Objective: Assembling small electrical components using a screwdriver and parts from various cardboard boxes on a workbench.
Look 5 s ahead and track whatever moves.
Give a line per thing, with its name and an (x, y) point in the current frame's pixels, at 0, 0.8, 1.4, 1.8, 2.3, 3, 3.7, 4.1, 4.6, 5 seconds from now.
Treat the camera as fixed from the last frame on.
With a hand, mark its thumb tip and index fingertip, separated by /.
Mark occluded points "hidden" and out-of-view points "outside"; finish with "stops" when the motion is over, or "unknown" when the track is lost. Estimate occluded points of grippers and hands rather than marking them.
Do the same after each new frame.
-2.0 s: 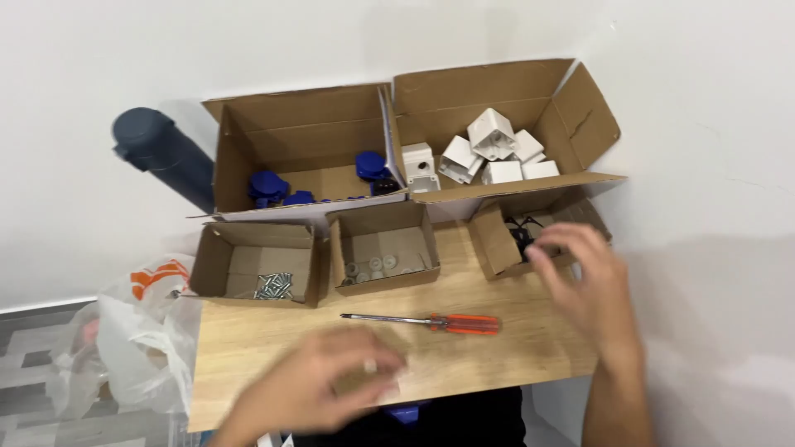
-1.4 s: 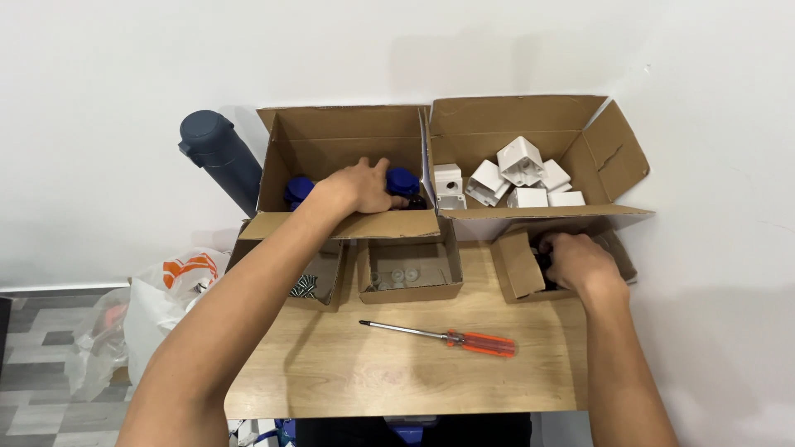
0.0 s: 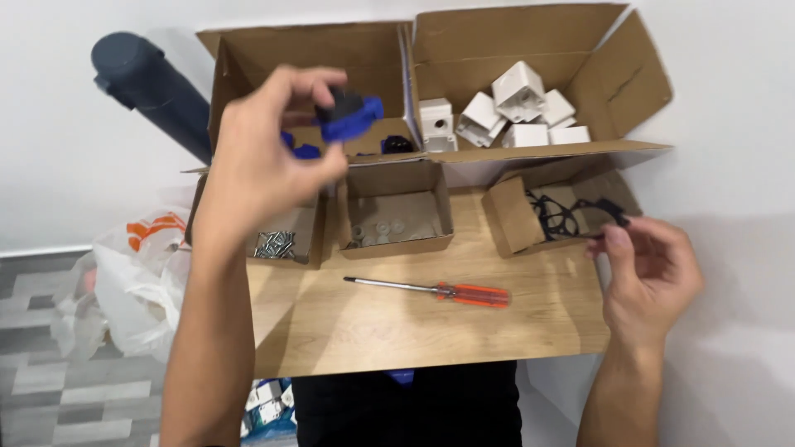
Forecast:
blue socket with flip lid and black back: (348, 115) (381, 330) (376, 324) (377, 322) (380, 320) (380, 322) (384, 320) (388, 324) stops
black rubber gasket: (609, 216) (445, 319) (385, 322) (385, 323) (389, 321) (388, 323) (391, 325) (394, 328) stops
left hand: (331, 148)/(322, 111) (405, 352)/(382, 318) (396, 348)/(373, 299) (393, 346)/(375, 300) (396, 348)/(374, 301) (399, 344)/(376, 300) (389, 351)/(382, 344) (391, 356)/(388, 349) (392, 346)/(395, 350) (402, 347)/(396, 352)
right hand: (613, 227)/(627, 225) (460, 324)/(459, 309) (399, 326)/(393, 319) (390, 336)/(393, 326) (397, 340)/(393, 334) (398, 343)/(397, 330) (406, 340)/(404, 324) (416, 331)/(420, 338) (420, 330)/(418, 335) (417, 338)/(415, 333)

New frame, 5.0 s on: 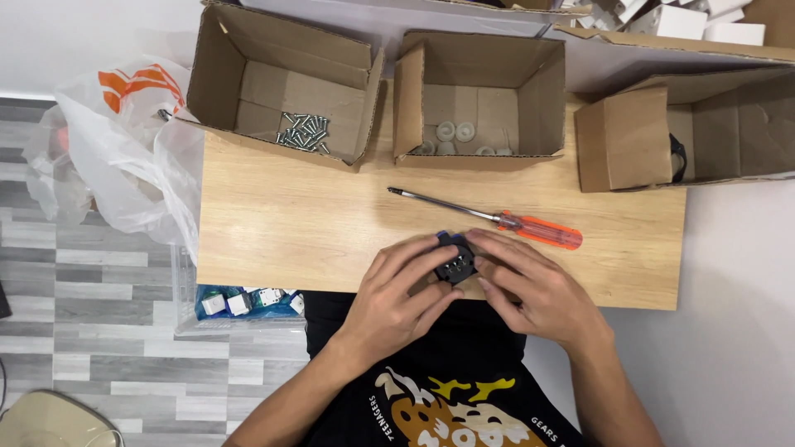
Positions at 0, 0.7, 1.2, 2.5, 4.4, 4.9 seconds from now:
blue socket with flip lid and black back: (455, 258) (459, 267) (462, 281) (422, 244) (431, 277) (448, 285)
black rubber gasket: (456, 261) (459, 268) (462, 282) (422, 245) hidden hidden
white plastic socket housing: outside outside outside outside (446, 276) (456, 258)
left hand: (459, 286)/(450, 290) (453, 288)/(455, 251) (452, 301)/(453, 268) (448, 262)/(442, 209) (441, 304)/(448, 251) unknown
right hand: (478, 278)/(475, 272) (477, 258)/(472, 250) (479, 274)/(480, 266) (694, 53)/(707, 52) (453, 251)/(449, 239) unknown

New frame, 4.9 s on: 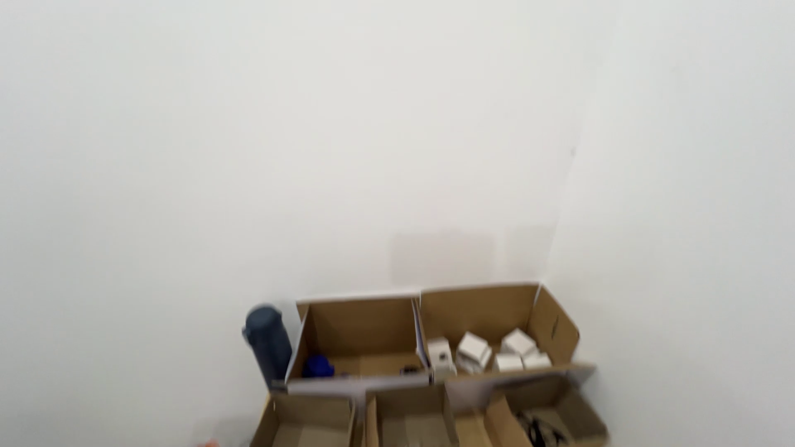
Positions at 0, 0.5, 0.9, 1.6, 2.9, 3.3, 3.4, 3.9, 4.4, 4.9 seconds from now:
small round white plastic cap: outside outside outside outside outside (409, 441) (409, 440) (415, 433) (422, 425) outside

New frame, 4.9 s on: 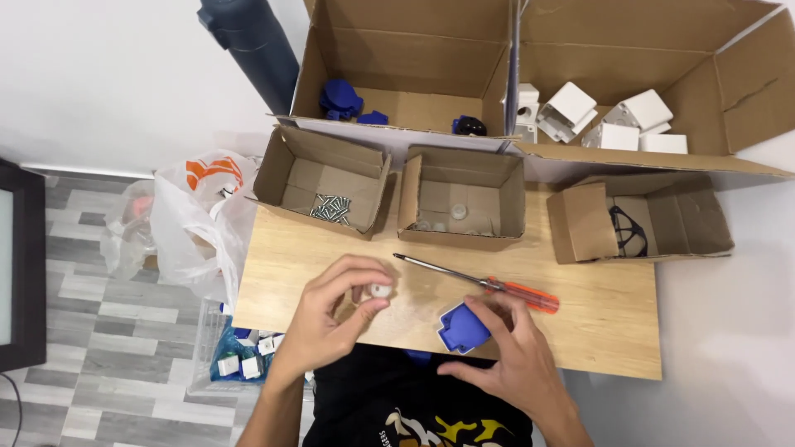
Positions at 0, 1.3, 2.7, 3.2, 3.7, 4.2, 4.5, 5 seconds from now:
blue socket with flip lid and black back: (465, 328) (474, 317) (475, 315) (475, 316) (477, 317) (479, 319) (467, 325) (464, 318)
small round white plastic cap: (380, 289) (432, 316) (438, 312) (438, 312) (439, 312) (442, 315) (436, 323) (433, 314)
left hand: (389, 301)/(395, 282) (433, 328)/(438, 309) (432, 318)/(438, 299) (428, 313)/(440, 316) (437, 321)/(443, 309) (437, 323)/(444, 315) (436, 336)/(438, 304) (334, 204)/(350, 204)
right hand: (441, 368)/(469, 298) (460, 351)/(478, 293) (462, 350)/(482, 293) (462, 350)/(482, 293) (463, 351)/(484, 294) (466, 354)/(485, 298) (459, 355)/(476, 303) (457, 348)/(472, 297)

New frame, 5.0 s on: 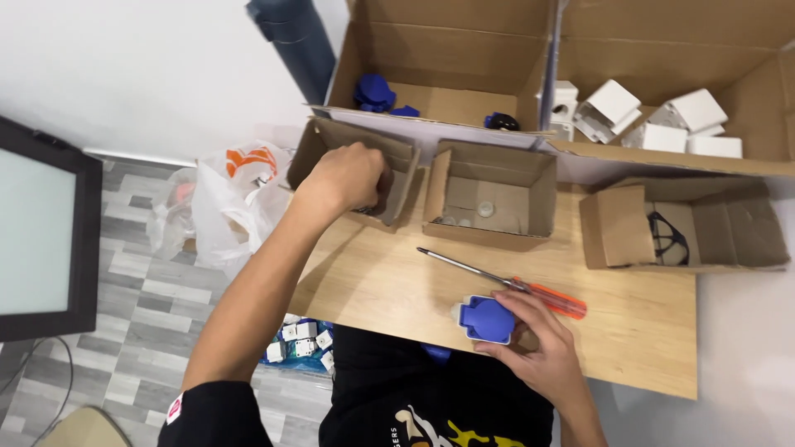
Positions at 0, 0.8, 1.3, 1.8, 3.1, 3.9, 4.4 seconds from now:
blue socket with flip lid and black back: (487, 319) (489, 319) (490, 318) (491, 317) (490, 315) (472, 282) (469, 285)
white plastic socket housing: (483, 319) (488, 320) (490, 319) (490, 318) (490, 316) (472, 285) (468, 288)
small silver screw: hidden hidden hidden (477, 328) (473, 328) (464, 303) (459, 305)
orange-handled screwdriver: (512, 283) (512, 283) (512, 283) (512, 283) (512, 283) (642, 319) (596, 371)
left hand: (364, 197)/(380, 198) (374, 191)/(374, 185) (461, 314)/(472, 314) (472, 333)/(482, 334) (484, 344)/(490, 306) (481, 307)/(473, 264) (475, 319)/(469, 264)
right hand: (478, 348)/(496, 298) (476, 342)/(498, 294) (476, 340)/(497, 292) (477, 340)/(498, 292) (519, 329)/(544, 286) (739, 393)/(756, 364) (718, 439)/(683, 378)

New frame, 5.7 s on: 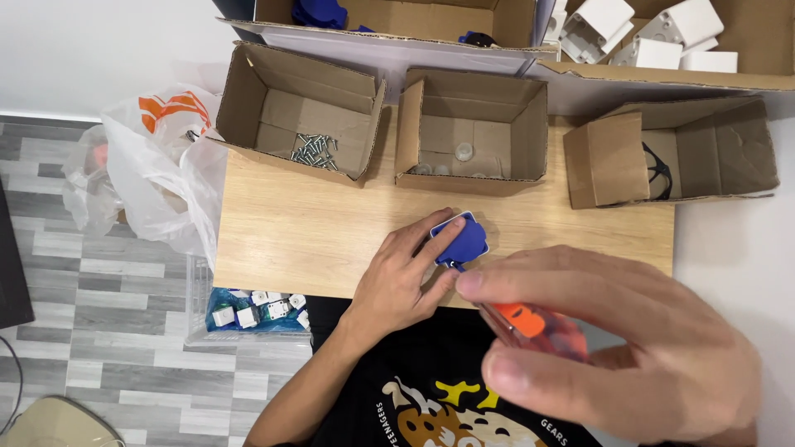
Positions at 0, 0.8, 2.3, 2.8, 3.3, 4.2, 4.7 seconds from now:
orange-handled screwdriver: (499, 310) (490, 287) (497, 275) (500, 272) (501, 271) (498, 278) (504, 278)
right hand: (490, 357)/(474, 291) (502, 357)/(522, 322) (507, 306)/(521, 284) (517, 300)/(543, 276) (513, 309)/(572, 265) (547, 291)/(550, 275) (538, 302)/(567, 283)

